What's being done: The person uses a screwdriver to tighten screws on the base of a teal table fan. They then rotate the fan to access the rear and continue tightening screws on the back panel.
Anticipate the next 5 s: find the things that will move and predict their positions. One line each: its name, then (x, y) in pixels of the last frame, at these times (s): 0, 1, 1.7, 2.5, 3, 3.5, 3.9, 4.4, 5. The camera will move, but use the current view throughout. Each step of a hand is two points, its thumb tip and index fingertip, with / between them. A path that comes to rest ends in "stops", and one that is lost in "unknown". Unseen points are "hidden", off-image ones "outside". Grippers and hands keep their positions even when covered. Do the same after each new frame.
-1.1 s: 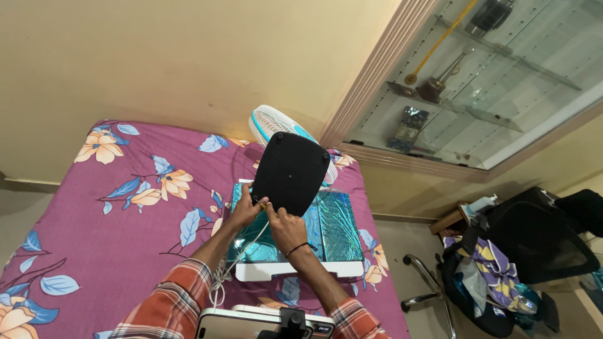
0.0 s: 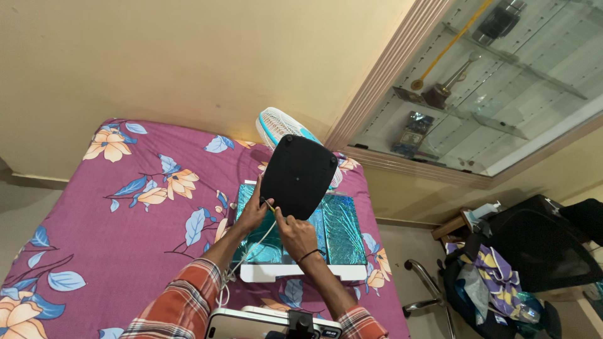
yellow-handled screwdriver: (271, 208) (269, 207) (268, 212) (271, 209) (269, 207) (272, 210) (272, 220) (275, 209) (275, 211)
right hand: (284, 223)/(279, 208) (285, 222)/(274, 207) (269, 212)/(268, 213) (282, 218)/(276, 207) (280, 217)/(276, 204) (276, 208)/(275, 216) (276, 218)/(266, 221) (289, 221)/(283, 205) (291, 223)/(284, 207)

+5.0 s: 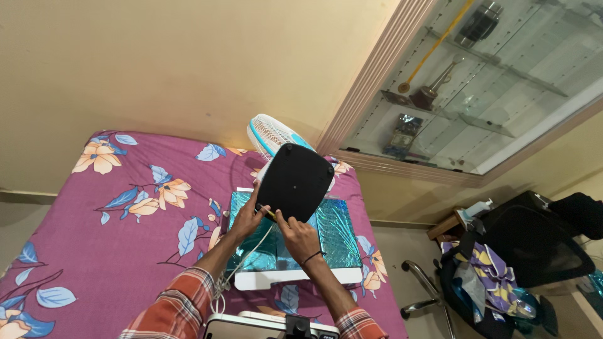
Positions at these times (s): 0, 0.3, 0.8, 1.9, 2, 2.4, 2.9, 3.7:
right hand: (287, 226)/(279, 210) (285, 225)/(278, 210) (276, 220)/(274, 207) (273, 228)/(264, 231) (274, 223)/(272, 220) (280, 228)/(274, 214) (281, 228)/(273, 214) (268, 213)/(266, 215)

